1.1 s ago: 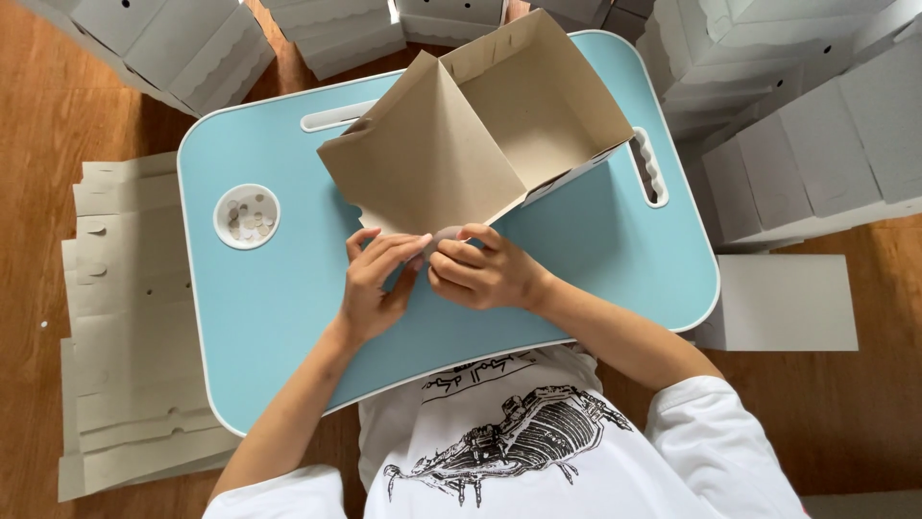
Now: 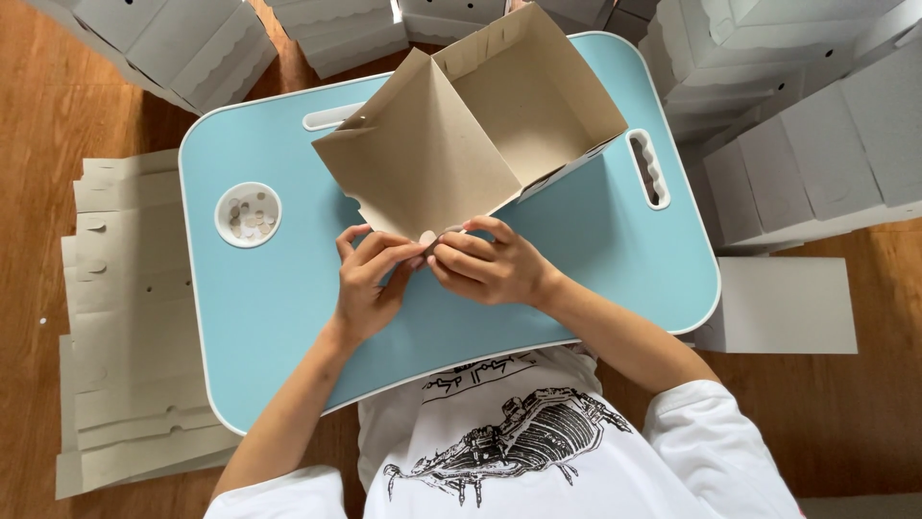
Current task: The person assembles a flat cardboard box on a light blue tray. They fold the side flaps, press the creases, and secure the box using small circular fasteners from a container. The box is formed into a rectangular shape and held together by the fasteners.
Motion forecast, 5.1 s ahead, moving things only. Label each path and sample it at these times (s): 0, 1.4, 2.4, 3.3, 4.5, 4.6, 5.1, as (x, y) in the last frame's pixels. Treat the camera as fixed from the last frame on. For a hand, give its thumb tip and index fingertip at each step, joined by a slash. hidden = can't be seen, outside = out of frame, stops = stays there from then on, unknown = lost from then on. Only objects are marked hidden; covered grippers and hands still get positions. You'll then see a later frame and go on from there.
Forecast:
white cardboard box with hinged lid: (473, 124) (448, 149) (373, 118) (344, 119) (298, 189) (305, 190) (307, 189)
left hand: (416, 252)/(425, 247) (326, 222)/(362, 212) (414, 252)/(398, 262) (385, 221)/(372, 206) (395, 264)/(380, 228) (395, 265)/(382, 227) (408, 267)/(405, 240)
right hand: (433, 256)/(440, 266) (458, 264)/(459, 285) (427, 274)/(441, 256) (460, 217)/(443, 225) (450, 222)/(456, 235) (447, 221)/(452, 241) (447, 226)/(441, 226)

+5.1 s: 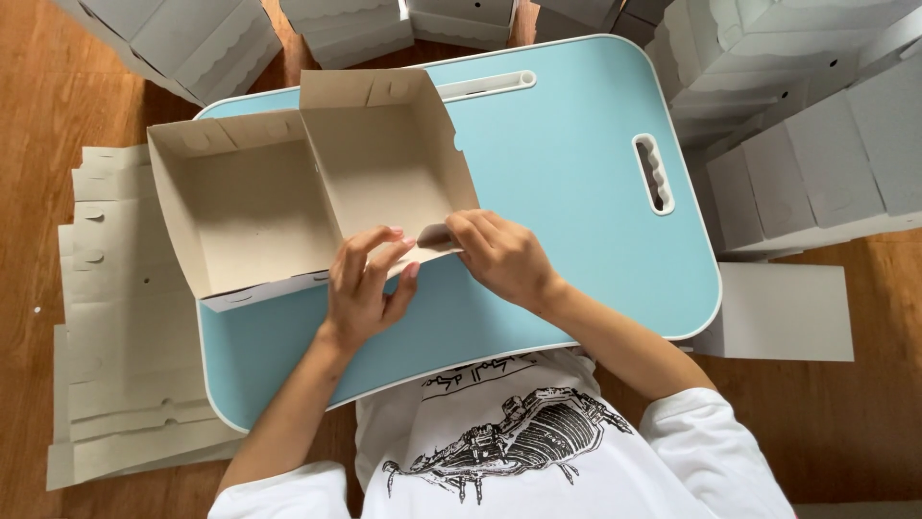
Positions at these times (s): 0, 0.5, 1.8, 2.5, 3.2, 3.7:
white cardboard box with hinged lid: (316, 186) (318, 184) (329, 179) (341, 176) (327, 181) (334, 176)
left hand: (414, 267)/(412, 240) (411, 263)/(410, 237) (416, 263)/(423, 254) (414, 262)/(425, 258) (408, 263)/(421, 257) (417, 253)/(440, 241)
right hand: (453, 227)/(448, 227) (466, 242)/(447, 227) (472, 230)/(450, 224) (473, 252)/(465, 240) (462, 236)/(455, 232) (477, 228)/(453, 226)

